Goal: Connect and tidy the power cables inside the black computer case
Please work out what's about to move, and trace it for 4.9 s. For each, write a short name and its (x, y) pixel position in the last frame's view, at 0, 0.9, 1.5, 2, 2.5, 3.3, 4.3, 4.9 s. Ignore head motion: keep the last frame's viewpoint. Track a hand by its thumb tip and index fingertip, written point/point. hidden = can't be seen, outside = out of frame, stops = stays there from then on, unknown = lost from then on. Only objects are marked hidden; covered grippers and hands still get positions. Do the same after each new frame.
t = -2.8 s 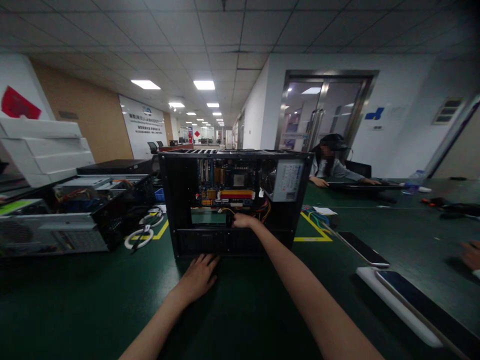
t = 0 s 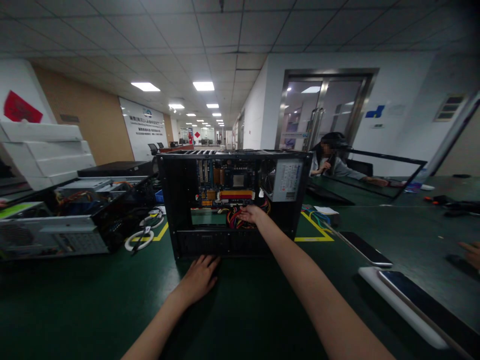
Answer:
right hand: (242, 209)/(241, 208) (239, 209)/(239, 211) (236, 215)/(234, 216) (233, 232)/(232, 233) (237, 236)/(236, 239) (231, 216)/(230, 217) (241, 212)/(240, 211) (241, 211)/(239, 209)

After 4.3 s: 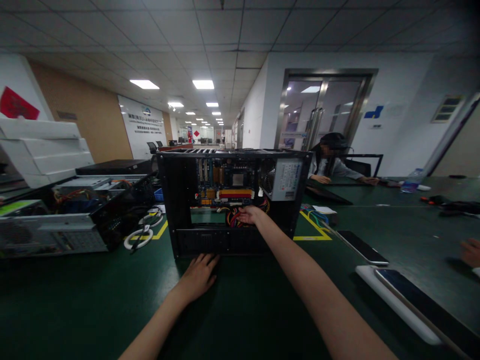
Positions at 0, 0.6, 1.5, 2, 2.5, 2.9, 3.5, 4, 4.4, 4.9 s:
right hand: (240, 211)/(238, 210) (240, 210)/(238, 208) (240, 209)/(239, 208) (238, 207)/(238, 210) (231, 219)/(229, 221) (231, 230)/(231, 230) (235, 234)/(235, 235) (228, 226)/(229, 226) (227, 212)/(229, 210) (239, 207)/(240, 207)

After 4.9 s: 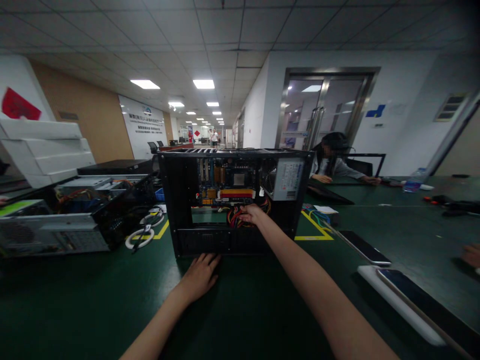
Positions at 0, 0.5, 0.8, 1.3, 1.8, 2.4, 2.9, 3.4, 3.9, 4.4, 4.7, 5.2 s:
right hand: (240, 207)/(242, 207) (241, 210)/(240, 210) (241, 209)/(241, 208) (241, 208)/(241, 207) (241, 208)/(241, 206) (242, 208)/(241, 208) (240, 209)/(240, 210) (233, 223)/(233, 224) (235, 234)/(235, 235) (236, 235)/(236, 235) (234, 232)/(234, 232) (229, 211)/(231, 218)

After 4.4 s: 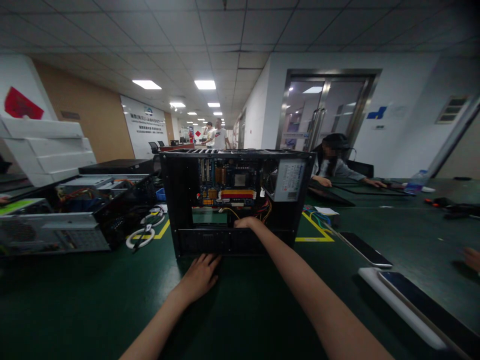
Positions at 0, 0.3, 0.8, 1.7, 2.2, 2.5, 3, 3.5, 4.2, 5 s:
right hand: (236, 235)/(237, 236) (234, 233)/(234, 232) (230, 211)/(231, 218) (241, 210)/(240, 210) (242, 209)/(241, 209) stops

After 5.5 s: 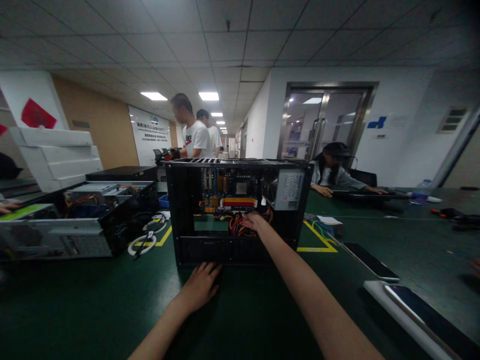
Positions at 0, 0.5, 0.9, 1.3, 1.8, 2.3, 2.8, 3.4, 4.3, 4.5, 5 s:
right hand: (242, 215)/(243, 213) (242, 216)/(242, 214) (242, 217)/(242, 216) (245, 212)/(244, 214) (237, 227)/(236, 228) (238, 244)/(236, 244) (237, 243)/(237, 244) (231, 229)/(233, 233) (242, 218)/(242, 217) (241, 217)/(242, 217) (243, 216)/(242, 213)

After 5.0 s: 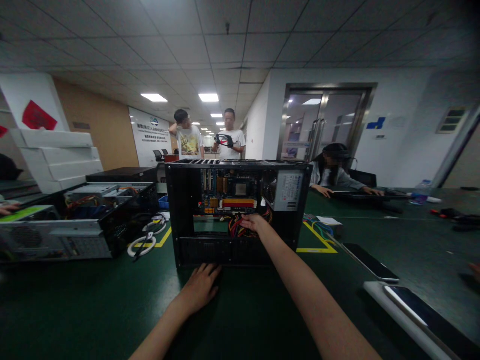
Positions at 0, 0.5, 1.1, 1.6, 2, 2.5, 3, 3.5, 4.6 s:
right hand: (243, 217)/(242, 214) (243, 218)/(243, 214) (244, 218)/(243, 216) (245, 215)/(244, 215) (240, 222)/(237, 222) (238, 243)/(236, 244) (239, 246)/(238, 244) (236, 243)/(235, 243) (241, 219)/(242, 219)

